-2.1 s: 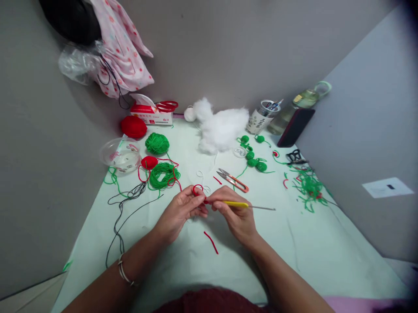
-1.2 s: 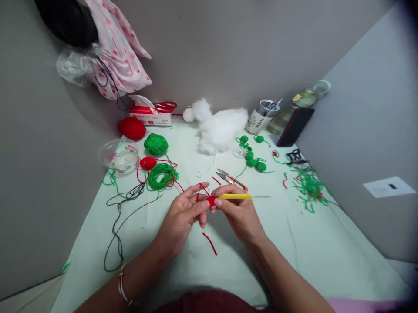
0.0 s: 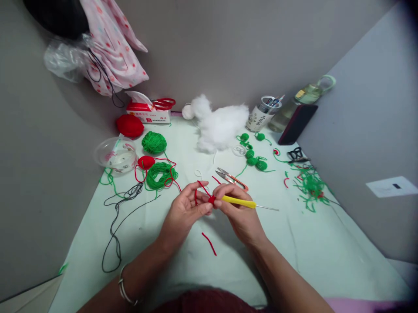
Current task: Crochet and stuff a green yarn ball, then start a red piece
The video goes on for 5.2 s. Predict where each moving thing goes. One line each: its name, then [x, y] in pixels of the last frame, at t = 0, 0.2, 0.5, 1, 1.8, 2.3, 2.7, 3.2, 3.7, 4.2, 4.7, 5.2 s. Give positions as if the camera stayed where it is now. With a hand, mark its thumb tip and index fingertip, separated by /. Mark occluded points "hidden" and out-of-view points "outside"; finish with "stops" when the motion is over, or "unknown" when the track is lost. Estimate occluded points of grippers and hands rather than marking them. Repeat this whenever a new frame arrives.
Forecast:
yellow-handled crochet hook: [240, 202] [256, 201] [267, 197] [286, 243] [269, 249] [256, 217] [254, 224] [261, 225] [258, 218] [253, 213] [257, 212] [256, 209]
small red crochet piece: [212, 201] [235, 208] [245, 203] [277, 297] [255, 293] [233, 233] [226, 241] [235, 244] [233, 235] [228, 226] [231, 222] [226, 213]
white yarn strand: [199, 174] [199, 174] [199, 174] [181, 198] [187, 217] [195, 210] [207, 193] [201, 201] [198, 186] [184, 176] [210, 184] [218, 185]
long red yarn strand: [199, 185] [203, 196] [172, 190] [205, 261] [206, 260] [193, 228] [194, 226] [188, 218] [196, 206] [186, 209] [202, 215] [173, 196]
left hand: [216, 202]/[208, 185] [183, 198]/[178, 196] [110, 177]/[108, 182] [181, 192]/[184, 194] [180, 191]/[179, 194] [204, 185]/[193, 185] [217, 184]/[212, 174] [199, 163]/[203, 155] [183, 156]/[181, 165] [175, 156]/[172, 148] [207, 171]/[218, 201] [223, 191]/[231, 190]
right hand: [212, 201]/[217, 201] [234, 207]/[240, 207] [248, 201]/[252, 201] [289, 293]/[288, 290] outside/[269, 291] [236, 239]/[237, 232] [230, 248]/[231, 238] [243, 254]/[241, 242] [239, 241]/[239, 232] [233, 231]/[234, 225] [235, 226]/[236, 221] [227, 214]/[230, 212]

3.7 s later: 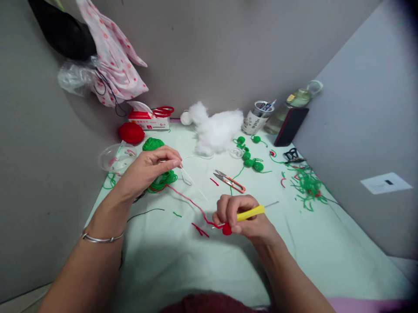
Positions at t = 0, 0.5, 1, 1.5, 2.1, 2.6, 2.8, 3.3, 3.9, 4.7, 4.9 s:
yellow-handled crochet hook: [249, 213] [245, 209] [248, 207] [248, 206] [247, 204] [245, 208] [248, 207] [245, 208] [246, 209] [249, 212] [235, 219]
small red crochet piece: [227, 230] [222, 222] [225, 218] [220, 210] [220, 208] [217, 213] [219, 209] [216, 208] [216, 198] [217, 199] [215, 196]
white yarn strand: [193, 184] [182, 177] [202, 182] [212, 184] [195, 188] [203, 180] [207, 187] [203, 182] [210, 184] [206, 184] [205, 182]
long red yarn strand: [193, 204] [184, 209] [199, 215] [170, 198] [190, 210] [199, 210] [167, 196] stops
left hand: [180, 159]/[179, 167] [174, 159]/[171, 153] [202, 171]/[212, 198] [218, 190]/[226, 190] [189, 167]/[190, 175] [198, 173]/[209, 198] [215, 192]/[221, 195] [208, 180]/[209, 178] [219, 191]/[218, 179] [218, 193]/[214, 177] [217, 192]/[209, 173]
right hand: [232, 235]/[232, 227] [226, 226]/[228, 221] [228, 222]/[229, 217] [221, 211]/[224, 210] [221, 209]/[225, 208] [218, 215]/[221, 214] [220, 210]/[224, 209] [217, 209]/[220, 210] [219, 199]/[220, 200] [222, 201]/[221, 197] [220, 202]/[213, 194]

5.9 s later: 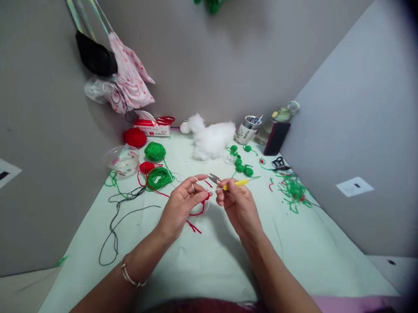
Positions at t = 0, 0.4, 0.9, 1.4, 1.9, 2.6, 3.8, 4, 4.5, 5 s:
yellow-handled crochet hook: [238, 183] [218, 197] [221, 195] [225, 193] [226, 193] [269, 232] [291, 275] [279, 277] [270, 262] [285, 270]
small red crochet piece: [208, 197] [199, 201] [202, 201] [206, 203] [203, 203] [237, 240] [221, 251] [236, 266] [227, 263] [225, 265]
white yarn strand: [197, 183] [189, 189] [190, 192] [196, 192] [194, 193] [217, 217] [214, 231] [216, 236] [211, 234] [212, 240]
left hand: [210, 190]/[207, 177] [203, 198]/[197, 183] [206, 199]/[199, 186] [209, 201]/[204, 185] [207, 200]/[203, 185] [239, 236]/[227, 203] [233, 254]/[230, 225] [237, 260]/[230, 227] [231, 261]/[224, 226] [229, 262]/[227, 234]
right hand: [228, 180]/[219, 188] [202, 197]/[199, 195] [203, 194]/[199, 192] [208, 193]/[203, 190] [209, 194]/[203, 191] [244, 229]/[232, 224] [255, 252]/[244, 252] [250, 260]/[241, 261] [251, 250]/[241, 251] [262, 259]/[250, 269]

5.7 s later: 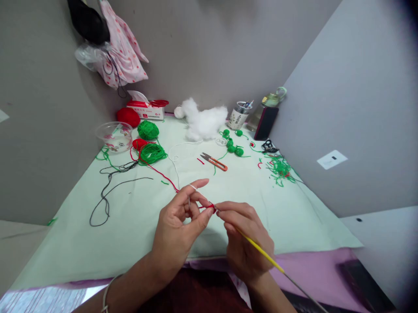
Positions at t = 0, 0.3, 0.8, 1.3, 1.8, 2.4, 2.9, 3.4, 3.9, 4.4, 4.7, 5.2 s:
yellow-handled crochet hook: [259, 250] [254, 250] [256, 204] [255, 204] [255, 206] [253, 199] [253, 202] [261, 215] [252, 225] [260, 232] [253, 227] [251, 237]
small red crochet piece: [212, 210] [218, 213] [228, 204] [225, 204] [225, 206] [230, 206] [226, 206] [226, 204] [221, 203] [231, 197] [220, 204] [218, 204]
white yarn strand: [194, 189] [202, 189] [211, 185] [209, 183] [207, 182] [200, 177] [203, 181] [204, 186] [202, 186] [206, 189] [201, 186] [201, 186]
long red yarn strand: [163, 175] [163, 175] [163, 175] [163, 175] [165, 183] [163, 183] [163, 178] stops
left hand: [213, 206]/[207, 182] [227, 208]/[216, 182] [226, 205]/[219, 180] [225, 207]/[219, 179] [216, 203]/[216, 177] [198, 184]/[209, 170] [214, 188]/[217, 170] [217, 195]/[220, 173] [219, 199]/[212, 173] [222, 198]/[219, 179] [217, 196]/[212, 175] [218, 199]/[214, 182]
right hand: [228, 220]/[216, 215] [225, 213]/[221, 205] [231, 199]/[233, 196] [228, 201]/[233, 199] [227, 201]/[232, 200] [230, 201]/[234, 201] [227, 202]/[229, 200] [229, 202]/[228, 202] [226, 206]/[225, 202] [231, 207]/[229, 200] [225, 208]/[222, 201] [224, 208]/[223, 203]

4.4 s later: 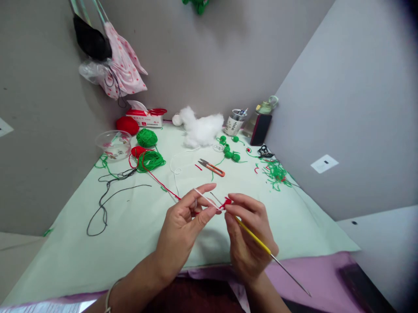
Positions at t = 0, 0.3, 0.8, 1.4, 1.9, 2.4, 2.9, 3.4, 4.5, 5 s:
yellow-handled crochet hook: [255, 237] [248, 233] [247, 242] [266, 229] [259, 221] [255, 217] [253, 206] [266, 240] [265, 214] [253, 204]
small red crochet piece: [227, 203] [216, 210] [215, 210] [214, 215] [221, 216] [218, 217] [213, 217] [209, 216] [208, 207] [214, 214]
left hand: [218, 204]/[216, 186] [214, 202]/[209, 181] [214, 206]/[211, 189] [217, 210]/[210, 183] [220, 212]/[214, 188] [218, 210]/[218, 192] [216, 214]/[217, 196] [214, 212]/[215, 196] [215, 206]/[217, 195] [217, 210]/[217, 194]
right hand: [227, 213]/[225, 206] [222, 214]/[218, 207] [220, 214]/[219, 209] [236, 217]/[228, 213] [228, 213]/[222, 211] [232, 209]/[225, 209] [241, 203]/[231, 208] [231, 225]/[221, 223] [237, 207]/[228, 205] [239, 201]/[229, 205]

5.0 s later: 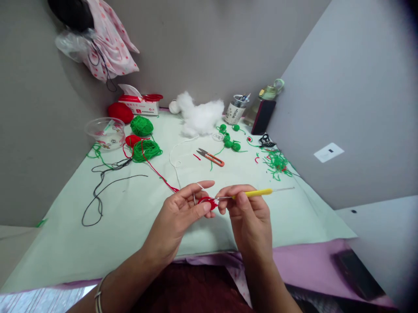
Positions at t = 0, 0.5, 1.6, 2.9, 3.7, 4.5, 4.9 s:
yellow-handled crochet hook: [255, 193] [273, 224] [267, 206] [261, 233] [254, 203] [260, 200] [294, 215]
small red crochet piece: [212, 203] [210, 205] [206, 201] [215, 206] [219, 209] [231, 211] [255, 227]
white yarn strand: [202, 188] [200, 189] [202, 188] [206, 193] [210, 194] [211, 190] [231, 193]
left hand: [216, 200]/[215, 183] [215, 199]/[214, 183] [214, 197]/[217, 185] [219, 201]/[221, 188] [221, 203]/[220, 187] [225, 200]/[225, 189] [241, 204]/[241, 187]
right hand: [239, 191]/[228, 195] [238, 210]/[225, 208] [237, 199]/[228, 198] [230, 212]/[219, 205] [233, 197]/[224, 198] [235, 199]/[235, 198] [259, 213]/[259, 211]

